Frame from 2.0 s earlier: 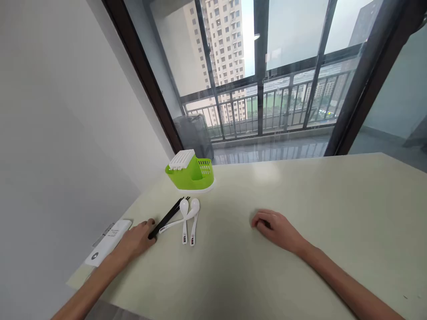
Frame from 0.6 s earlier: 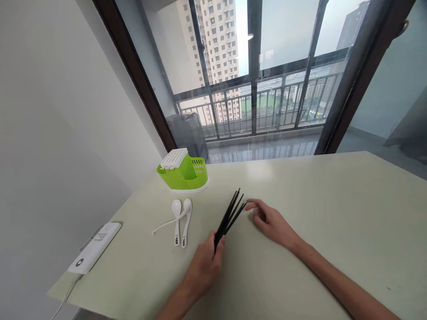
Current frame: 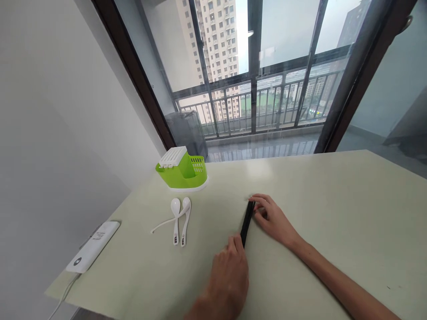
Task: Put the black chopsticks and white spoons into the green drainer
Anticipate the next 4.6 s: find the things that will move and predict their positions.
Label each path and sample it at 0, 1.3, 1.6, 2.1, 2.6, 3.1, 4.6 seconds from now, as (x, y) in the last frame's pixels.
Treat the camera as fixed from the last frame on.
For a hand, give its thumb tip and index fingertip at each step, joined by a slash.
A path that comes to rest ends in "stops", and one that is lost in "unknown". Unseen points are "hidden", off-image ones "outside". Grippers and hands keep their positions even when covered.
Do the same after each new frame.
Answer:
pair of black chopsticks: (244, 231) (237, 240) stops
pair of black chopsticks: (246, 231) (244, 242) stops
pair of black chopsticks: (247, 231) (249, 242) stops
white spoon: (185, 221) (185, 216) (184, 213) (207, 207) (271, 203) (278, 201) (287, 238)
white spoon: (176, 220) (176, 214) (178, 212) (202, 207) (267, 205) (275, 200) (281, 239)
white spoon: (169, 221) (181, 212) (181, 213) (204, 208) (269, 205) (277, 202) (277, 234)
left hand: (234, 261)/(242, 246) (181, 226)/(173, 218) (180, 226)/(177, 221) (200, 221)/(200, 216) (262, 224)/(261, 209) (279, 249)/(278, 218) (184, 166)/(176, 157)
right hand: (258, 213)/(248, 203) (258, 212)/(250, 207) (258, 212)/(250, 207) (256, 209)/(249, 205) (261, 199)/(263, 187) (265, 198)/(265, 194) (261, 203)/(259, 200)

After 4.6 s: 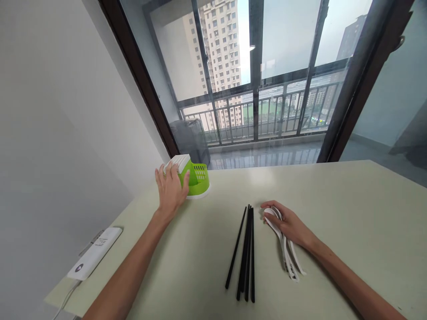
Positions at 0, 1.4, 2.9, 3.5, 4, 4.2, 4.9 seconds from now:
green plastic drainer: (189, 180) (265, 181) (262, 182) stops
pair of black chopsticks: (238, 247) (238, 247) (235, 243) (224, 237) (217, 222) (217, 221) (229, 217)
left hand: (188, 174)/(181, 165) (281, 188)/(277, 171) (246, 237)/(237, 232) (227, 230)/(227, 226) (224, 220)/(222, 221) (223, 218)/(223, 221) (230, 219)/(232, 221)
right hand: (264, 212)/(262, 209) (265, 217)/(259, 211) (270, 219)/(263, 220) (273, 219)/(267, 220) (276, 210)/(275, 212) (281, 205)/(280, 206) (272, 206)/(269, 201)

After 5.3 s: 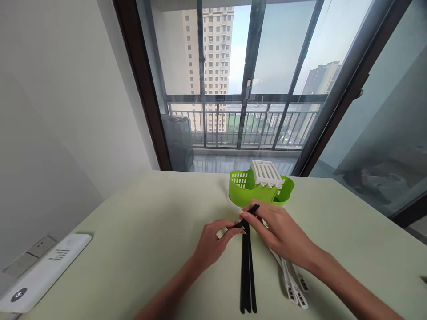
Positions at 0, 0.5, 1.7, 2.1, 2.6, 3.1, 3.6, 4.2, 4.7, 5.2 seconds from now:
pair of black chopsticks: (243, 221) (238, 216) (246, 164) (248, 169) stops
pair of black chopsticks: (246, 268) (246, 268) (246, 268) (246, 268) (246, 268) (246, 268) (245, 248) (219, 244) (201, 220) (205, 220)
left hand: (239, 228)/(243, 232) (235, 233)/(238, 232) (218, 211)/(218, 212) (219, 213)/(220, 216) (223, 217)/(223, 225) (229, 225)/(225, 233) (250, 264)/(236, 252) (220, 244)/(222, 234) (210, 218)/(206, 218) (212, 214)/(207, 216)
right hand: (245, 216)/(244, 226) (235, 207)/(241, 217) (249, 145)/(256, 151) (247, 154)/(254, 159) (249, 172)/(249, 174) (250, 173)/(249, 179) (258, 184)/(256, 188) (267, 181)/(262, 187) (270, 177)/(265, 185) (268, 179)/(263, 188)

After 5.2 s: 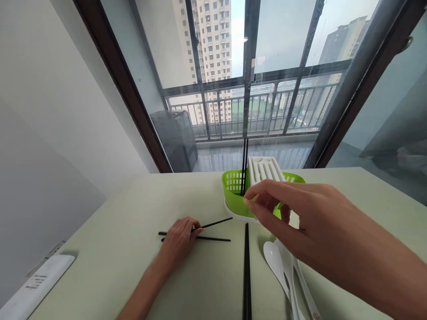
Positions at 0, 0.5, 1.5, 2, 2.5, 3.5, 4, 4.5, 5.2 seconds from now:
pair of black chopsticks: (196, 233) (196, 235) (187, 233) (203, 245) (218, 243) (226, 238) (226, 238) (222, 235) (242, 172)
left hand: (202, 229)/(198, 230) (205, 240)/(201, 234) (184, 230)/(190, 235) (199, 256)/(209, 253) (221, 258)/(231, 279) (230, 261)/(241, 272) (233, 264)/(243, 270) unknown
right hand: (258, 202)/(252, 211) (256, 204)/(250, 212) (234, 220)/(229, 221) (194, 251)/(195, 263) (199, 233)/(216, 256) (212, 224)/(221, 247) (213, 225)/(221, 246) (213, 221)/(220, 231) (253, 139)/(266, 156)

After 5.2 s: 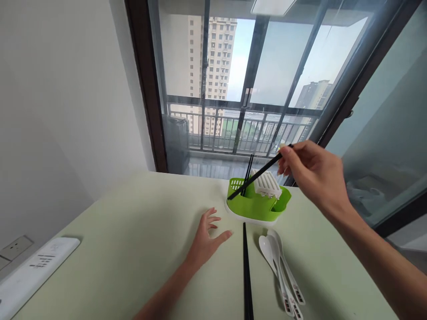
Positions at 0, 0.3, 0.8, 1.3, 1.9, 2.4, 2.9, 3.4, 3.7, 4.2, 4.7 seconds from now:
pair of black chopsticks: (260, 172) (250, 169) (246, 174) stops
pair of black chopsticks: (247, 270) (247, 270) (247, 270) (247, 270) (237, 264) (236, 215) (239, 216) (239, 220) (257, 177) (248, 173) (246, 176)
left hand: (228, 231)/(215, 210) (219, 221)/(209, 216) (221, 223)/(213, 219) (219, 221)/(217, 222) (219, 222)/(220, 226) (221, 224)/(225, 230) (233, 238)/(234, 239) (233, 240)/(235, 240) (214, 221)/(220, 220) (214, 221)/(221, 225) (216, 221)/(223, 226)
right hand: (280, 150)/(282, 162) (260, 148)/(262, 156) (246, 157)/(248, 156) unknown

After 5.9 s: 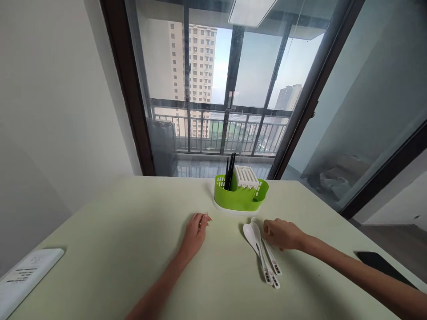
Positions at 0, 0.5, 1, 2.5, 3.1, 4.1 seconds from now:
white spoon: (266, 248) (266, 243) (266, 238) (228, 191) stops
white spoon: (260, 250) (260, 250) (260, 250) (260, 250) (260, 250) (267, 244)
right hand: (267, 236)/(268, 238) (264, 231)/(270, 239) (264, 215)/(266, 220) (234, 187)/(233, 189) (252, 209)/(247, 205) (266, 246)/(269, 257)

